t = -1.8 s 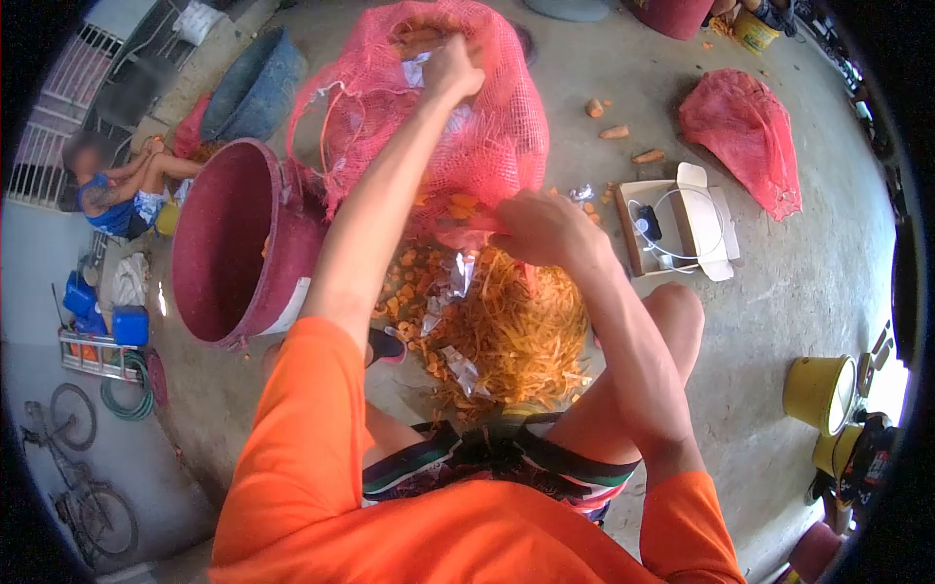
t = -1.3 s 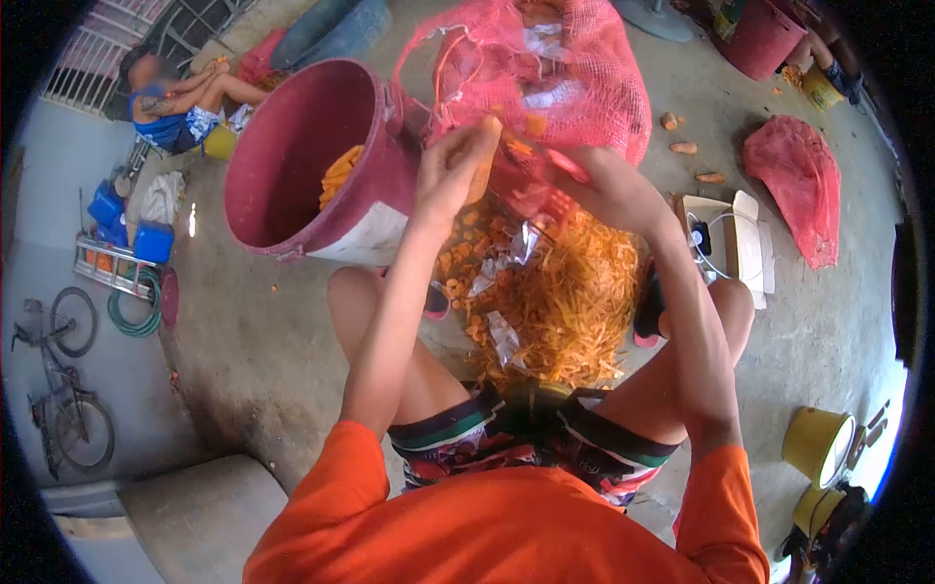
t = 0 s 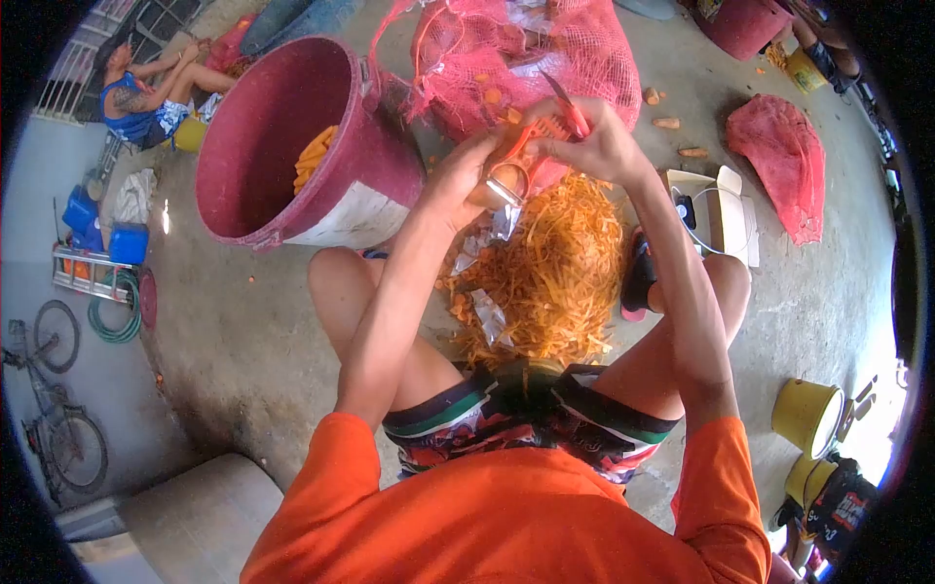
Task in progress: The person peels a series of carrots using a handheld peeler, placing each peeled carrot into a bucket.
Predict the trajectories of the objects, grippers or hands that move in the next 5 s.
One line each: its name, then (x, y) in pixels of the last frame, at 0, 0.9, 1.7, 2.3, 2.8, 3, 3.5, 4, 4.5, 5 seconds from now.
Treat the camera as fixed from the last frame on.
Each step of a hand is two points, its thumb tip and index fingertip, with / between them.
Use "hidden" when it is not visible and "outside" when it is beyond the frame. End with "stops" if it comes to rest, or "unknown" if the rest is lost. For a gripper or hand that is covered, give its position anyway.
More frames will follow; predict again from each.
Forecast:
large carrot: (494, 175) (500, 187) (503, 184) (504, 187) (496, 194) (491, 187) (492, 196) (485, 183) stops
orange handheld peeler: (516, 165) (534, 139) (535, 170) (540, 162) (543, 134) (515, 190) (556, 124) (510, 191) (550, 129) (535, 145)
small red-handled knife: (567, 107) (590, 110) (587, 139) (600, 128) (608, 100) (574, 158) (624, 88) (574, 152) (612, 93) (609, 103)
left hand: (494, 126)/(520, 124) (502, 141)/(530, 146) (499, 139)/(519, 141) (501, 133)/(523, 136) (493, 146)/(513, 152) (490, 135)/(507, 140) (492, 146)/(513, 151) (484, 136)/(512, 143) (489, 149)/(512, 150) (486, 144)/(509, 144)
right hand: (533, 150)/(527, 125) (549, 134)/(548, 115) (544, 163)/(539, 138) (548, 155)/(545, 135) (557, 123)/(555, 105) (535, 155)/(532, 143) (564, 114)/(562, 95) (530, 171)/(527, 153) (556, 123)/(554, 104) (549, 139)/(545, 120)

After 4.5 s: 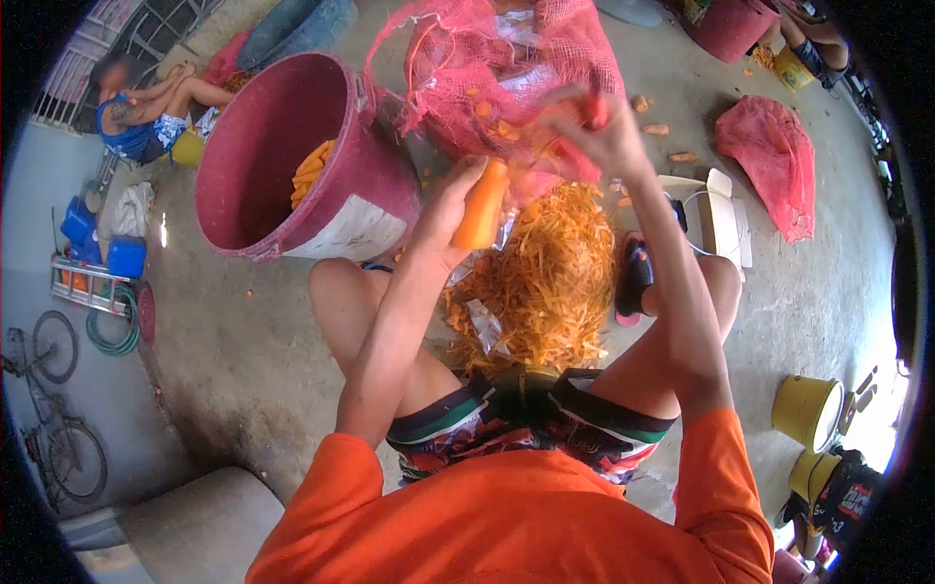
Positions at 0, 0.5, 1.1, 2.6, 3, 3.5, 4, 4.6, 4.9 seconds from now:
large carrot: (481, 204) (481, 199) (484, 203) (495, 199) (485, 173) (457, 170) (468, 188) (458, 176) (460, 184)
orange handheld peeler: (538, 140) (523, 156) (546, 132) (561, 120) (589, 156) (521, 228) (535, 223) (522, 229) (537, 209)
small red-handled knife: (596, 102) (592, 112) (614, 88) (623, 85) (590, 108) (484, 190) (504, 177) (484, 186) (509, 155)
left hand: (480, 160)/(502, 161) (477, 156)/(499, 155) (483, 158)/(508, 157) (486, 164)/(511, 161) (503, 183)/(485, 147) (481, 182)/(465, 174) (495, 203)/(481, 195) (488, 189)/(483, 190) (490, 198)/(482, 191)
right hand: (543, 134)/(541, 116) (536, 149)/(532, 131) (545, 130)/(544, 111) (578, 102)/(579, 88) (586, 134)/(586, 115) (508, 201)/(495, 174) (513, 187)/(518, 175) (514, 199)/(499, 176) (524, 173)/(524, 156)

